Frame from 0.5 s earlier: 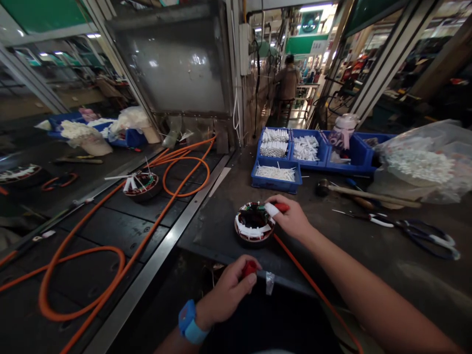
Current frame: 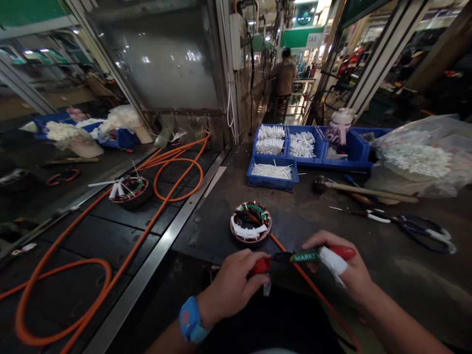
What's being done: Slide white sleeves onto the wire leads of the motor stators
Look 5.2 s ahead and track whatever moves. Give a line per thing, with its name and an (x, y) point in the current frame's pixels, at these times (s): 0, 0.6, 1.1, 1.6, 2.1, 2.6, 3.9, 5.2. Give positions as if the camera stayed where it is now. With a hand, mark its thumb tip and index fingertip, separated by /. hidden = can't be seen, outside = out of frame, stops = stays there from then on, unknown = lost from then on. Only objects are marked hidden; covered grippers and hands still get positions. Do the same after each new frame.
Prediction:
red and green marker pen: (316, 256) (337, 224) (330, 214) (329, 206) stops
red marker cap: (260, 265) (318, 207) (322, 196) (316, 193) stops
motor stator with orange cable: (251, 223) (254, 224) (252, 225) (253, 222) (254, 223) (253, 224) (231, 158) (237, 147)
left hand: (267, 280)/(270, 262) (247, 242)/(258, 228) (244, 220)/(246, 224) (241, 215)/(251, 219) (238, 221)/(244, 223) (241, 221)/(238, 224) (231, 167)/(230, 158) (212, 210)/(211, 207)
right hand: (318, 252)/(307, 250) (340, 242)/(332, 220) (335, 241)/(325, 223) (334, 238)/(323, 223) (334, 238)/(323, 223) (334, 238)/(323, 224) (331, 243)/(320, 228) (332, 234)/(323, 222)

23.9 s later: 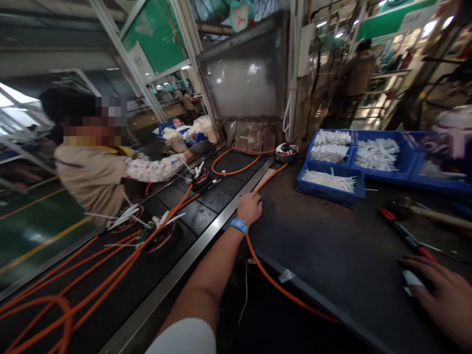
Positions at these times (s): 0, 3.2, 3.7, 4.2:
left hand: (261, 203)/(262, 199) (252, 157)/(254, 147) (246, 164)/(242, 157) unknown

